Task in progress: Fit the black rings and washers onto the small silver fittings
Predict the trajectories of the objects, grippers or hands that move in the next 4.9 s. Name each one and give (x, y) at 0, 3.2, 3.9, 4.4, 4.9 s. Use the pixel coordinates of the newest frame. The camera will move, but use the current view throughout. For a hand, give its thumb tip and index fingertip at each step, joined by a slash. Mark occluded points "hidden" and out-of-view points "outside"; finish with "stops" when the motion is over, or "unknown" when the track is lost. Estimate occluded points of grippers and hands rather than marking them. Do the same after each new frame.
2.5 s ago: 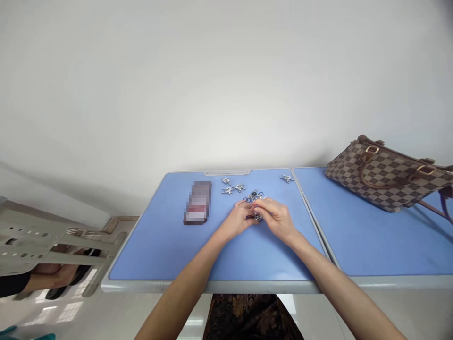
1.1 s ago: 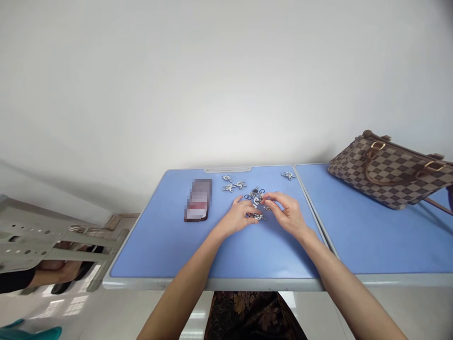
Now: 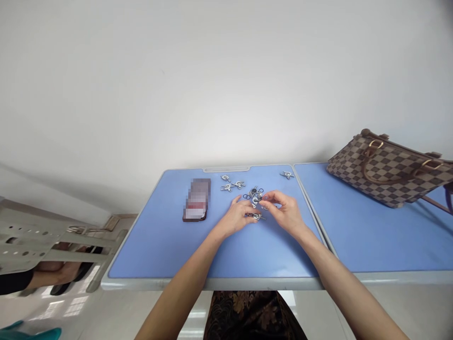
right hand: (262, 202)/(263, 202) (278, 188)/(277, 188) stops

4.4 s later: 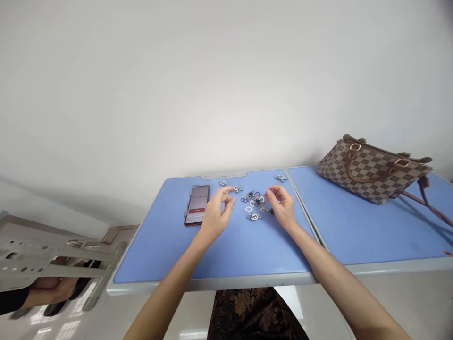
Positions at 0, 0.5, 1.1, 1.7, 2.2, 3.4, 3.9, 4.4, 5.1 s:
small silver fitting: (253, 217) (254, 216) (254, 211) (252, 207) (254, 211) (254, 218) (251, 216) stops
left hand: (232, 200)/(236, 194) (259, 224)/(256, 214) (257, 215)/(259, 211) (256, 211)/(257, 208) (258, 217)/(257, 212) (258, 222)/(258, 218) (255, 221)/(257, 217) stops
right hand: (268, 191)/(268, 192) (268, 191)/(268, 191) (270, 190)/(269, 190) (270, 190)/(269, 190) (267, 193)/(268, 192) (257, 205)/(253, 199) (255, 208)/(247, 200) (252, 206)/(246, 204) (249, 208)/(246, 208)

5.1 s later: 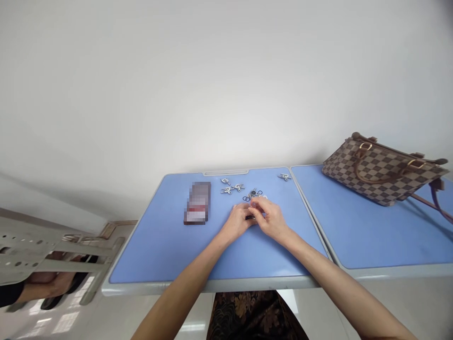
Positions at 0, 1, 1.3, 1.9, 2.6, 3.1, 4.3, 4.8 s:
right hand: (253, 208)/(250, 208) (254, 209)/(246, 202) (257, 206)/(248, 200) (255, 206)/(247, 203) (257, 206)/(250, 199) (256, 208)/(249, 199) (256, 212)/(249, 206) (256, 210)/(250, 203)

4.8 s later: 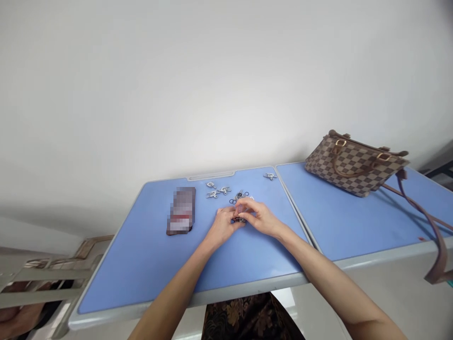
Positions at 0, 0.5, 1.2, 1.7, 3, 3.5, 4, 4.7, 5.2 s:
left hand: (243, 222)/(246, 221) (242, 219)/(245, 220) (234, 218)/(241, 211) (216, 207)/(224, 204) (222, 205)/(221, 208) (218, 200)/(217, 203) (202, 193)/(202, 196) (213, 196)/(212, 198) (215, 196)/(213, 199)
right hand: (241, 214)/(235, 207) (240, 213)/(232, 206) (277, 180)/(281, 173) (250, 215)/(246, 213) (260, 222)/(260, 209) (265, 219)/(265, 219) (262, 216)/(259, 216) (265, 194)/(263, 194) (265, 194)/(264, 193)

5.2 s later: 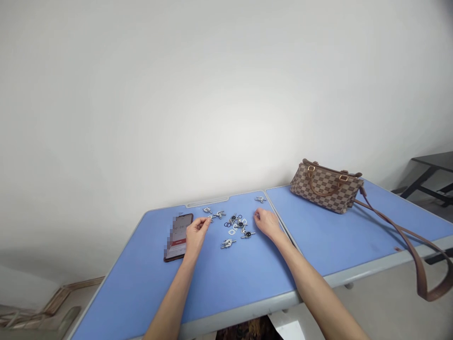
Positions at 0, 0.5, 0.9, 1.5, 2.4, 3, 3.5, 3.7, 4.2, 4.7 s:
black rubber ring: (226, 225) (226, 225) (226, 227) (225, 230) (223, 233) stops
left hand: (212, 219)/(211, 222) (218, 228)/(227, 225) (217, 235)/(234, 225) (215, 231)/(227, 225) (224, 234)/(224, 232) (223, 231)/(224, 230) (223, 230)/(224, 229) (222, 229)/(224, 228) (223, 228)/(223, 226) (222, 235)/(223, 235)

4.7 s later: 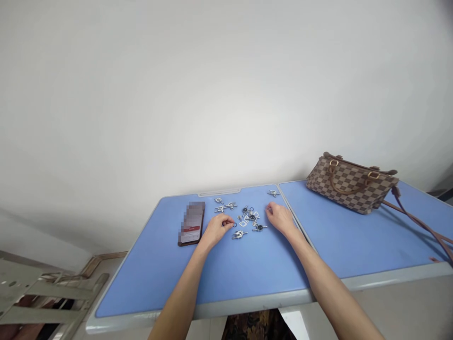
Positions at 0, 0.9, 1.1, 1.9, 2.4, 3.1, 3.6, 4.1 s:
left hand: (233, 225)/(235, 225) (233, 222)/(236, 221) (235, 227)/(239, 223) (233, 224)/(243, 222) (232, 224)/(245, 220) (230, 223)/(241, 215) (230, 221)/(237, 212) (236, 228)/(240, 226)

